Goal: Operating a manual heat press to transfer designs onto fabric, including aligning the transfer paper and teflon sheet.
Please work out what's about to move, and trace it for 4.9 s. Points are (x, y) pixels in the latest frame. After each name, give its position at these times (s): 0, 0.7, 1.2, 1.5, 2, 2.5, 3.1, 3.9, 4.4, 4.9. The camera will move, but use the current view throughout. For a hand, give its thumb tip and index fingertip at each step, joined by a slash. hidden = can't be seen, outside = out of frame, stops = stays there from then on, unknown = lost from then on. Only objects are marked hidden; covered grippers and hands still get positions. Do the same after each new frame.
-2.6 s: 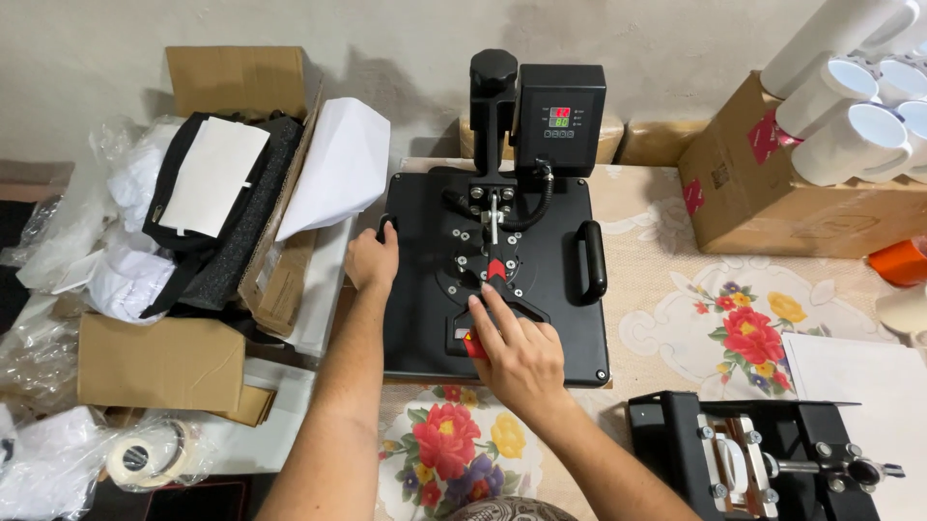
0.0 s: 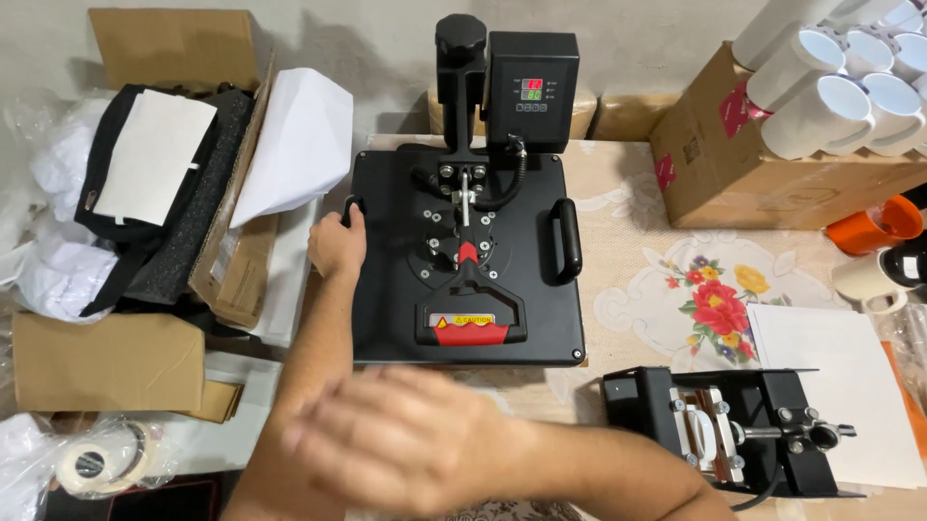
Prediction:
right hand: (305, 475)/(311, 425) (439, 331)/(439, 272) (433, 314)/(449, 271) (430, 313)/(448, 271) (433, 311)/(448, 271) stops

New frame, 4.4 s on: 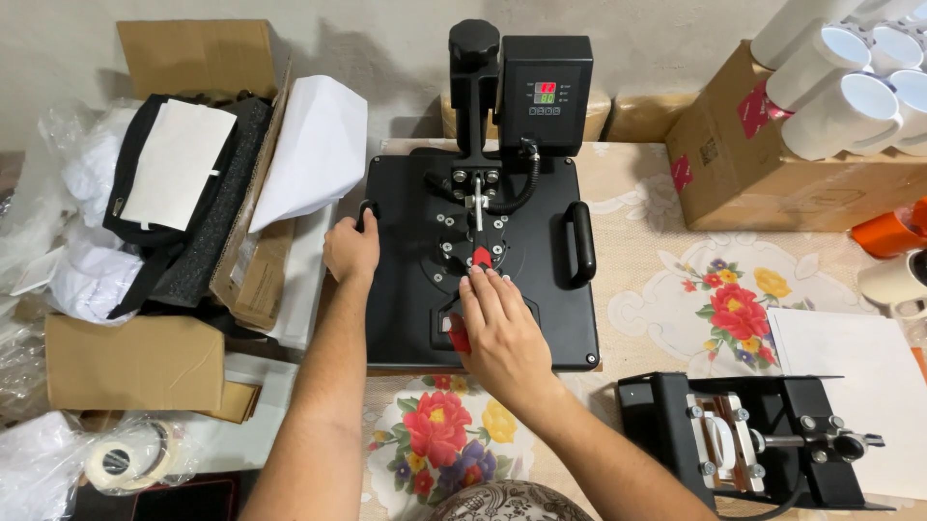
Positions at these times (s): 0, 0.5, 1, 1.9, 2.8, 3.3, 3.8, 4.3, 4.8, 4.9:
right hand: (452, 314)/(463, 280) (452, 315)/(461, 282) (452, 316)/(461, 282) (471, 324)/(461, 285) (475, 327)/(460, 284) (481, 322)/(461, 284) (481, 323)/(462, 285) (479, 320)/(461, 286) stops

